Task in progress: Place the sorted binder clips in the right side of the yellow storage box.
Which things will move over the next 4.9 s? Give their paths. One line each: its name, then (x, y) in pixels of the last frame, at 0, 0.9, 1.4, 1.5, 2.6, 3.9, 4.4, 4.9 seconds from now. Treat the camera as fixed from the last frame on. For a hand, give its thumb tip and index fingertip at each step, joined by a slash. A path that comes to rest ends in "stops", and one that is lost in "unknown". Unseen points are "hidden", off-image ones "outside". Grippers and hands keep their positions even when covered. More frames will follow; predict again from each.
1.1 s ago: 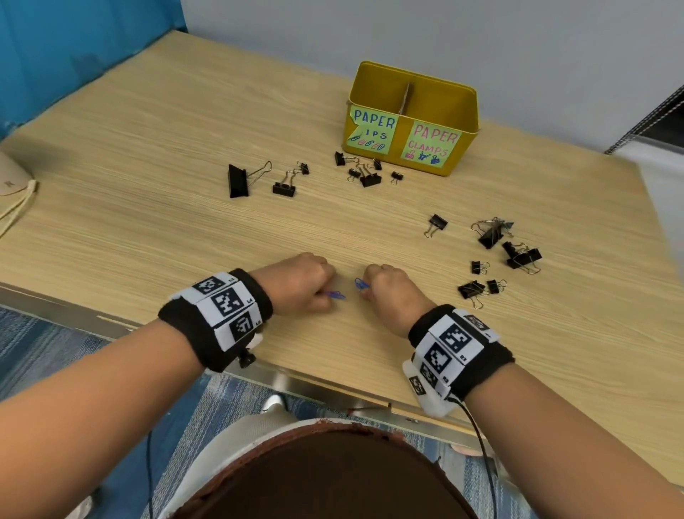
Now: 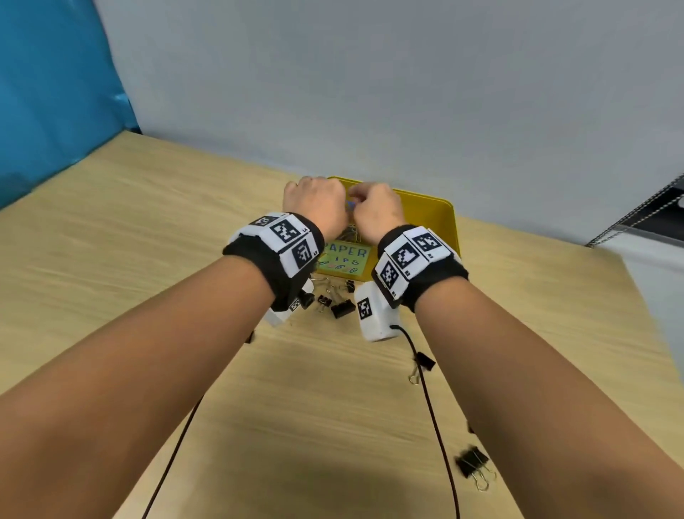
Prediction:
medium black binder clip: (243, 333) (243, 333) (254, 327) (253, 327) (426, 213) hidden hidden hidden
small black binder clip: (307, 300) (296, 296) (290, 295) (280, 291) hidden hidden hidden hidden
small black binder clip: (362, 289) (362, 289) (362, 289) (362, 289) (362, 289) (339, 328) hidden hidden
medium black binder clip: (424, 362) (424, 362) (424, 362) (424, 362) (424, 362) (424, 362) (424, 362) (410, 334)
left hand: (344, 201)/(330, 202) (242, 350)/(263, 280) (236, 326)/(255, 297) (237, 325)/(256, 306) (415, 220)/(424, 200) (344, 340)/(355, 317) (358, 308)/(364, 311) (429, 223)/(435, 223)
right hand: (361, 202)/(351, 192) (305, 314)/(289, 280) (293, 303)/(281, 296) (284, 299)/(270, 287) (451, 209)/(442, 182) (426, 369)/(415, 354) (430, 320)/(418, 317) (414, 332)/(412, 320)

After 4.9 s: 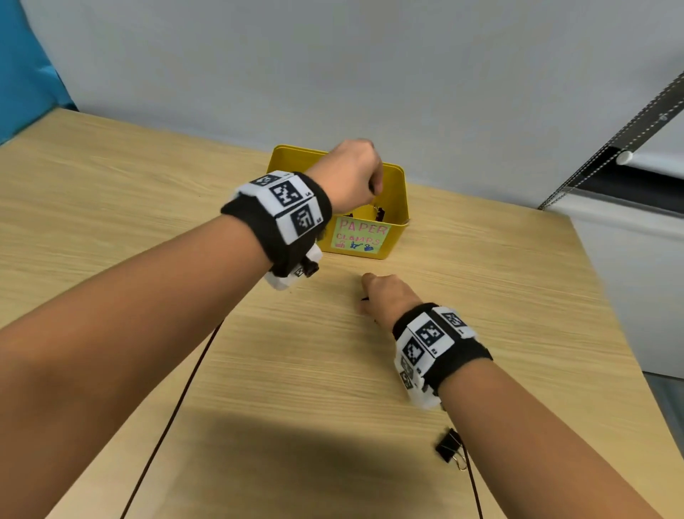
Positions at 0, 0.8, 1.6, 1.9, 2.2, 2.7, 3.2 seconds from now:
bunch of black binder clips: (437, 326) (437, 326) (428, 327) (413, 298) (384, 177) hidden hidden
small black binder clip: (446, 402) (446, 402) (423, 398) (373, 356) (369, 247) hidden hidden
large black binder clip: (449, 445) (449, 445) (449, 445) (449, 445) (449, 445) (449, 445) (428, 424)
left hand: (373, 187)/(380, 187) (406, 315)/(399, 284) (422, 381)/(433, 385) (368, 344)/(376, 343) (362, 239)/(369, 235) (438, 274)/(442, 265) (429, 425)/(437, 419)
right hand: (369, 298)/(369, 286) (441, 229)/(433, 224) (422, 341)/(413, 318) (409, 303)/(405, 290) (387, 181)/(380, 161) (459, 345)/(451, 304) (430, 358)/(418, 335)

